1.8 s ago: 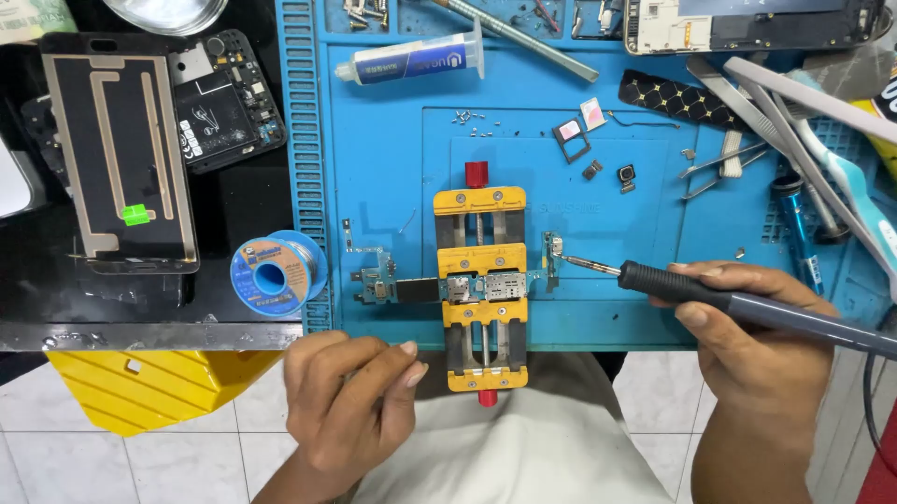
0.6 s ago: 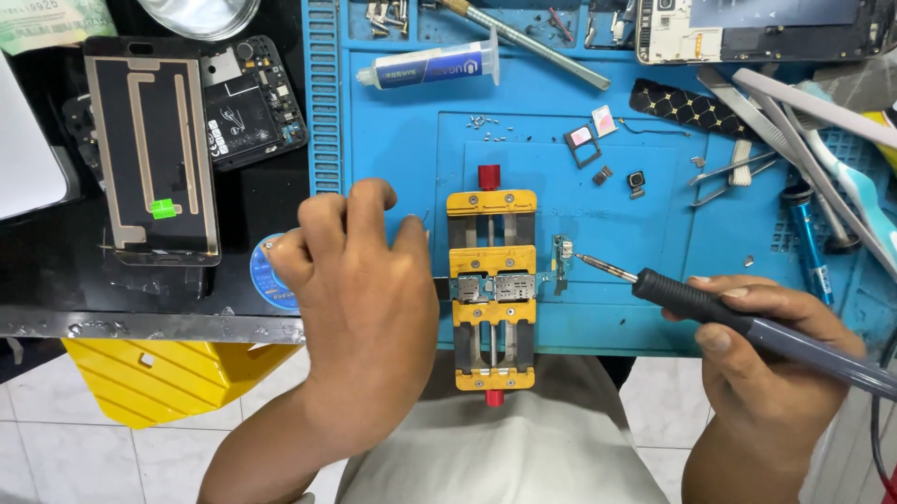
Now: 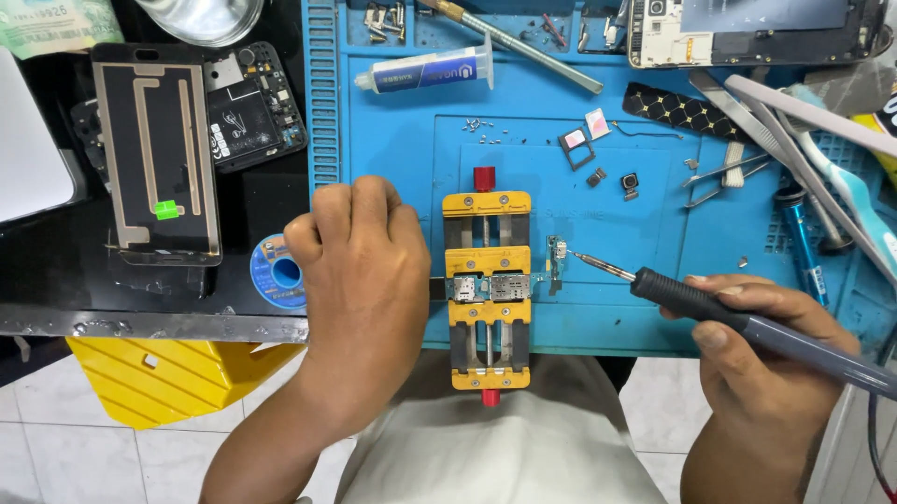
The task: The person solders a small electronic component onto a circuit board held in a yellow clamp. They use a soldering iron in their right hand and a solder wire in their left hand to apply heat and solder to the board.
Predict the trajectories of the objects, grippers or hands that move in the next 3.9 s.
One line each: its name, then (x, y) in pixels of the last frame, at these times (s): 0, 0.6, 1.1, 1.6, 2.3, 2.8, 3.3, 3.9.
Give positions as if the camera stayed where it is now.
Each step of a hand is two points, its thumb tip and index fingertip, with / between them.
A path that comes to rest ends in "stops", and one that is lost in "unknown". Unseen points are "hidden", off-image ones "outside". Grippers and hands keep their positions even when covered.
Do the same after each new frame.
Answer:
grey soldering iron with black grip: (743, 326) (751, 323) (766, 322) (760, 318) (753, 312) (730, 332) (713, 342) (698, 347)
left hand: (367, 248)/(397, 248) (416, 242)/(412, 242) (462, 294)/(460, 285) (472, 275)/(476, 268) (491, 271)/(503, 245) (522, 266)/(538, 278) (531, 259)/(548, 262) (510, 258)/(542, 262)
right hand: (701, 327)/(724, 301) (705, 325)/(727, 296) (720, 325)/(748, 293) (714, 320)/(742, 285) (707, 313)/(733, 277) (681, 326)/(712, 301) (667, 335)/(702, 314) (651, 335)/(684, 319)

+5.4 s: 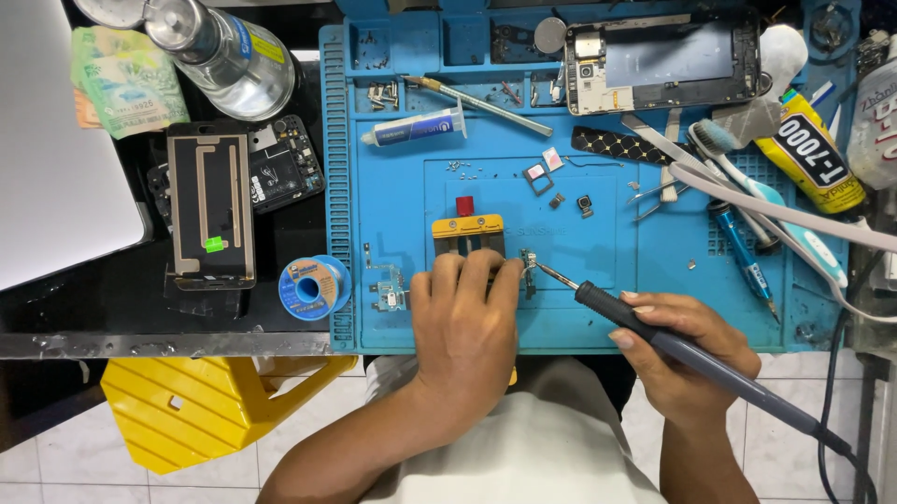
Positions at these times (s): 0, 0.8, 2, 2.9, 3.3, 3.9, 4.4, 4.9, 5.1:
left hand: (492, 265)/(515, 262) (489, 267)/(515, 264) (498, 270)/(520, 254) (487, 271)/(487, 248) (485, 271)/(485, 250) (484, 271)/(484, 249) (489, 273)/(487, 251) (492, 276)/(502, 266) (510, 278)/(515, 273)

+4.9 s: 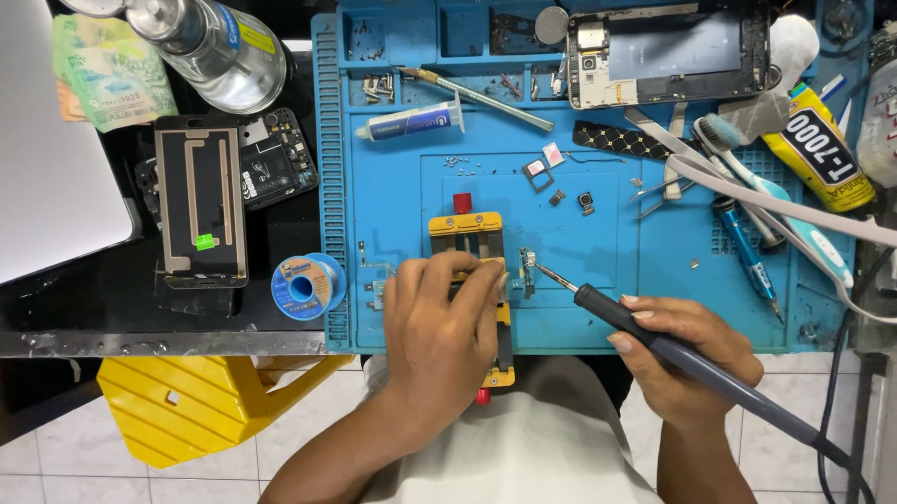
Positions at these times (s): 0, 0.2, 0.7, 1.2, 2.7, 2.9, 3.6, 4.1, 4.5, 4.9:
left hand: (489, 276)/(500, 265) (508, 277)/(513, 273) (490, 268)/(496, 261) (493, 270)/(498, 261) (348, 288)/(308, 252) (347, 287)/(307, 251) (346, 283)/(305, 251) (312, 302)/(287, 289) (305, 307)/(282, 299) (304, 308)/(282, 299)

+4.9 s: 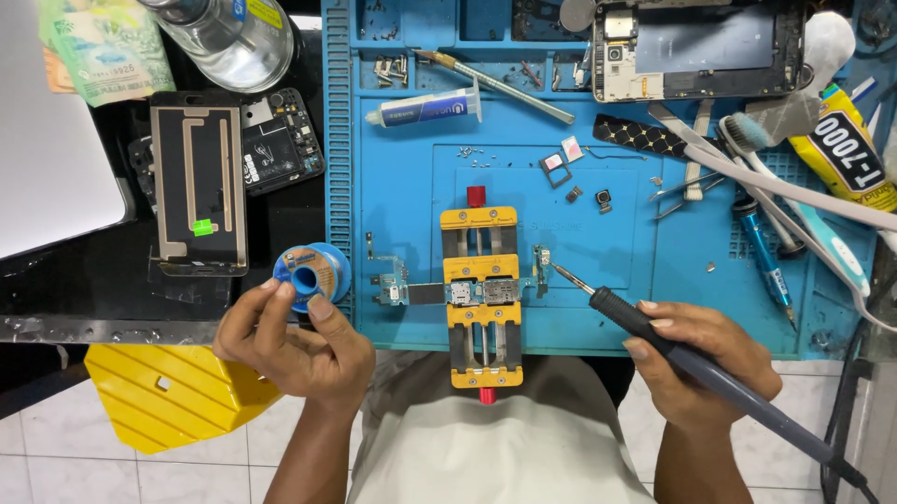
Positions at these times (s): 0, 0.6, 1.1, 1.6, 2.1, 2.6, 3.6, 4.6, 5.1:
grey soldering iron with black grip: (669, 350) (662, 353) (662, 353) (655, 360) (639, 366) (638, 367) (616, 373) (611, 371) (609, 370)
right hand: (629, 340)/(661, 327) (622, 343)/(656, 332) (623, 342)/(657, 331) (618, 344)/(646, 337) (610, 350)/(631, 349) (607, 351)/(631, 352) (584, 355)/(607, 357) (582, 353)/(601, 359) (585, 348)/(597, 358)

